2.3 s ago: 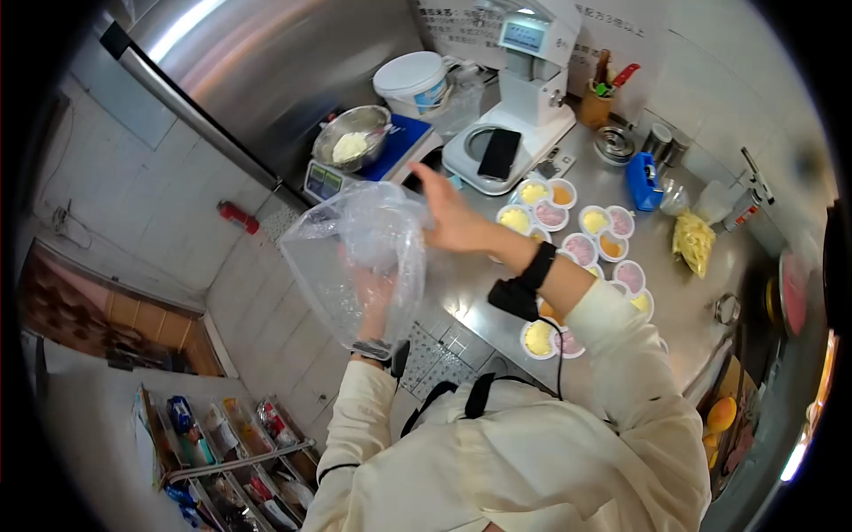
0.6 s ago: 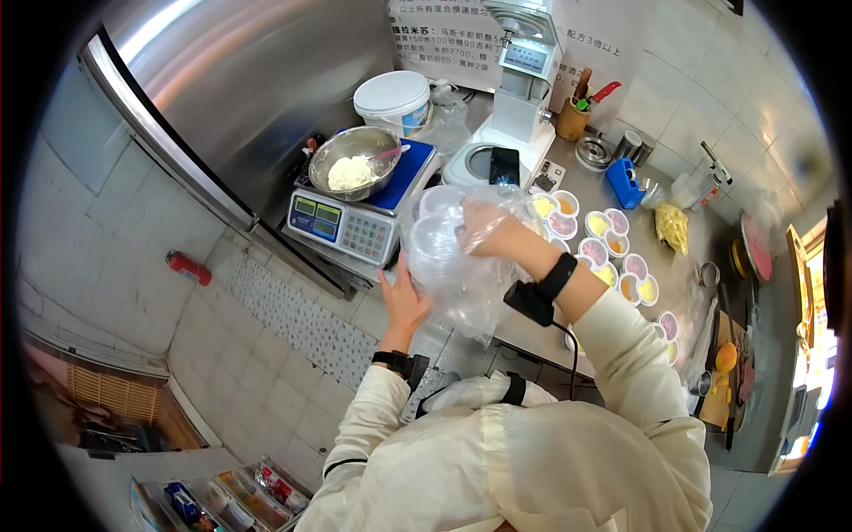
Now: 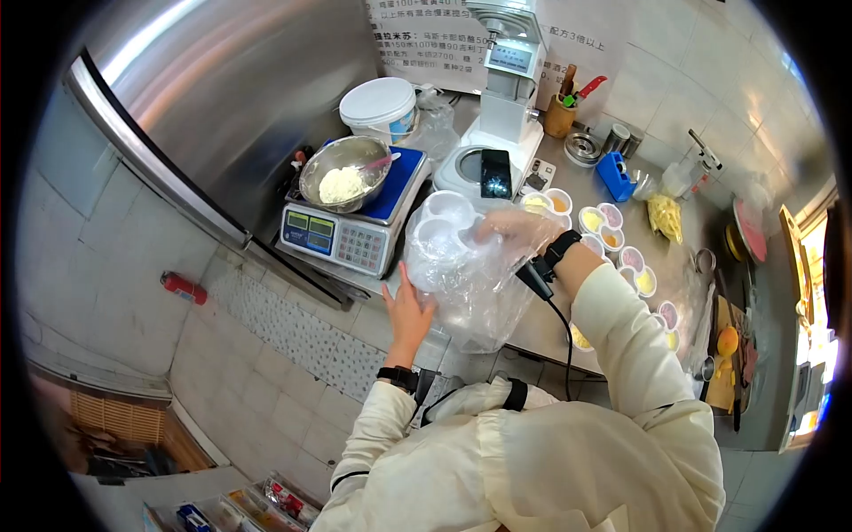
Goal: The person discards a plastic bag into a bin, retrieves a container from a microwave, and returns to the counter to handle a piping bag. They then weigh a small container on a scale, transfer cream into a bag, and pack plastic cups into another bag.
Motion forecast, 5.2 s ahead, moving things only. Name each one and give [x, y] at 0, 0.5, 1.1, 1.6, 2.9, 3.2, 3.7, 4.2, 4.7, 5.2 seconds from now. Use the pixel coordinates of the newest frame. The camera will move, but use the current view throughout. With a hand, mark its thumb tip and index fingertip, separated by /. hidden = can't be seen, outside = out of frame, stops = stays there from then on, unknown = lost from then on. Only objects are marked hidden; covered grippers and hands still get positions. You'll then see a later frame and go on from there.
clear plastic bag: [469, 273] [448, 284] [451, 281] [447, 284] [456, 276] [421, 279] [446, 309] [443, 299] [440, 297] [421, 285]
stack of white three-compartment cups: [449, 233] [432, 244] [490, 251] [714, 265] [692, 269] stops
stack of clear plastic lids: hidden hidden hidden hidden [434, 302] [403, 301] [414, 293] [409, 271] stops
left hand: [433, 297]/[401, 260] [414, 290]/[396, 271] [387, 277]/[382, 264] [383, 276]/[373, 258] [395, 272]/[389, 270] [366, 290]/[358, 285] [394, 309]/[368, 284] [385, 307]/[377, 287] [459, 378]/[479, 365] [383, 299]/[366, 280]
right hand: [489, 241]/[483, 235] [467, 259]/[458, 231] [523, 275]/[520, 277] [733, 305]/[721, 292] [651, 291]/[654, 276] [473, 294]/[457, 286] [443, 320]/[441, 318] [430, 293]/[412, 280] [456, 331]/[448, 325] [451, 293]/[445, 269]

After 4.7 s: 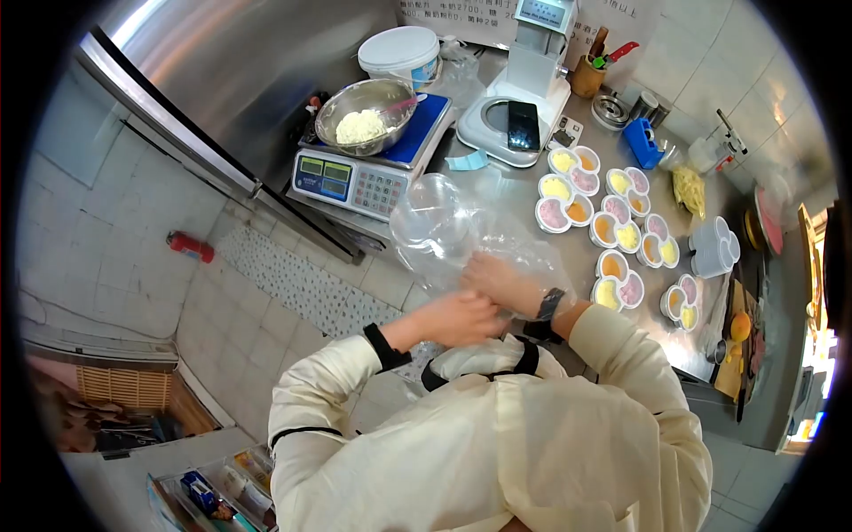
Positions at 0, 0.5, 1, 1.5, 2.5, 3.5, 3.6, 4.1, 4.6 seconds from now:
clear plastic bag: [466, 246] [444, 234] [436, 227] [437, 225] [429, 213] stops
stack of clear plastic lids: [434, 222] [436, 222] [435, 228] [438, 226] [429, 212] [425, 212] [426, 211] [437, 208] [463, 355]
left hand: [483, 335]/[506, 321] [404, 247]/[385, 227] [395, 232]/[397, 209] [363, 245]/[360, 234] [425, 241]/[388, 220] [425, 247]/[390, 223] [422, 246]/[386, 222] [413, 224]/[371, 185] [413, 344]/[430, 273]
right hand: [481, 284]/[472, 277] [478, 242]/[472, 217] [435, 178]/[445, 175] [448, 205]/[434, 174] [454, 234]/[441, 211] [443, 222]/[446, 214] [450, 214]/[452, 205] [486, 246]/[489, 234] [527, 388]/[514, 365]

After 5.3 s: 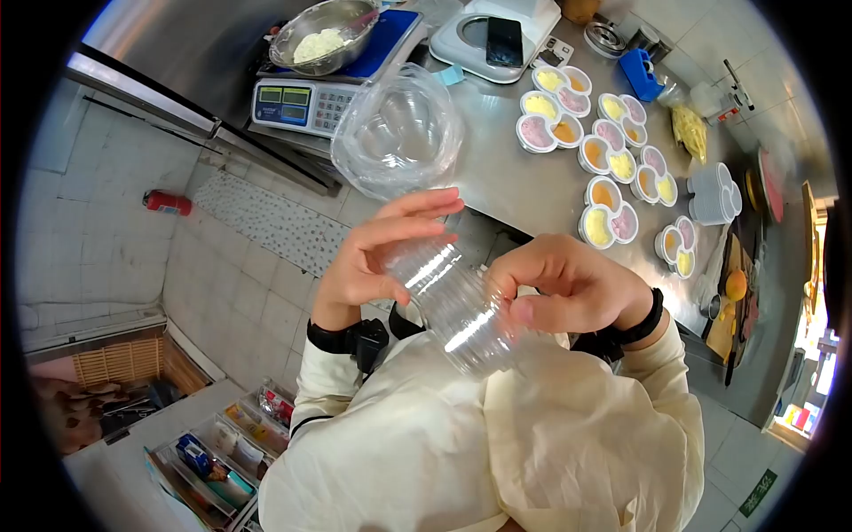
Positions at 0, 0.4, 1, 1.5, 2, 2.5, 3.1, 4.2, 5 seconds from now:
stack of clear plastic lids: [455, 303] [461, 296] [455, 299] [449, 302] [447, 287] [543, 215] [685, 125] [690, 135] [690, 135]
left hand: [407, 307]/[445, 220] [405, 302]/[440, 234] [402, 303]/[437, 240] [400, 307]/[436, 242] [409, 313]/[432, 222] [494, 235]/[472, 161] [441, 195]/[438, 182] [407, 166]/[417, 156] [420, 161]/[424, 156]
right hand: [516, 318]/[517, 322] [515, 296]/[515, 306] [510, 321]/[511, 320] [504, 334]/[507, 320] [511, 333]/[523, 317] [575, 256]/[582, 203] [680, 130]/[689, 125] [715, 223]/[716, 212] [705, 292]/[707, 285]

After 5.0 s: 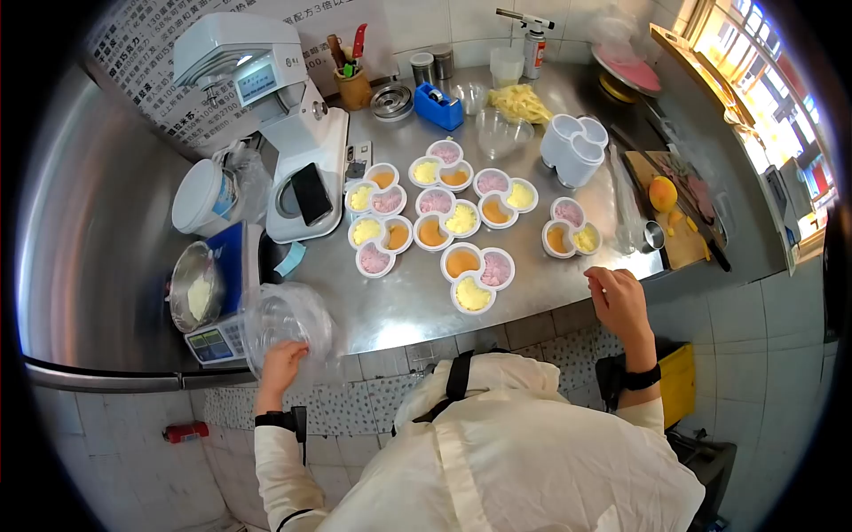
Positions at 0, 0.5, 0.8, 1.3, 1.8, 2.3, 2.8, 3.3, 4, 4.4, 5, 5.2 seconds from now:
clear plastic bag: [290, 332] [287, 330] [286, 329] [284, 330] [284, 330] [284, 330] [284, 330] [284, 330] [284, 330] [284, 330] [291, 359] [285, 362]
stack of white three-compartment cups: [574, 148] [574, 148] [574, 148] [574, 148] [574, 148] [574, 148] [574, 148] [574, 148] [584, 148] [364, 179] [263, 326] [263, 323]
clear plastic lid: hidden hidden [280, 320] [231, 288] [394, 205] [490, 125] [483, 117] [490, 124] hidden hidden hidden hidden
left hand: [304, 353]/[305, 347] [300, 350]/[298, 339] [296, 349]/[295, 339] [262, 350]/[261, 348] [407, 270]/[415, 252] [370, 344]/[371, 336] [352, 364]/[353, 354] [348, 351]/[350, 342] [321, 363]/[311, 355] [252, 374]/[250, 387] [231, 362]/[242, 361] [221, 356]/[232, 357]
right hand: [596, 278]/[592, 272] [598, 276]/[596, 270] [592, 271]/[590, 265] [518, 240]/[513, 215] [448, 187]/[448, 176] [515, 131]/[518, 139] [498, 130]/[500, 134] [500, 143]/[498, 139] [599, 166]/[593, 159] [416, 168]/[399, 165] [260, 322]/[272, 292] [259, 323]/[277, 299]

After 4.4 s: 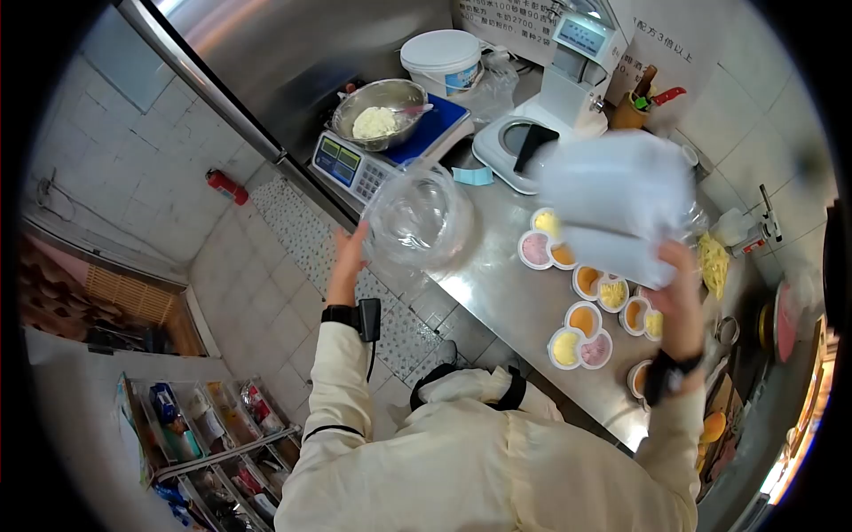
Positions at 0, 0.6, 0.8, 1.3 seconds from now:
clear plastic bag: [417, 217] [405, 246] [399, 243] [401, 207]
stack of white three-compartment cups: [612, 206] [414, 200] [415, 197] [404, 205]
left hand: [362, 221]/[341, 225] [356, 196]/[365, 204] [356, 184]/[361, 193] [338, 135]/[345, 151]
right hand: [658, 251]/[647, 232] [424, 200]/[450, 188] [420, 199]/[446, 196] [446, 188]/[481, 158]

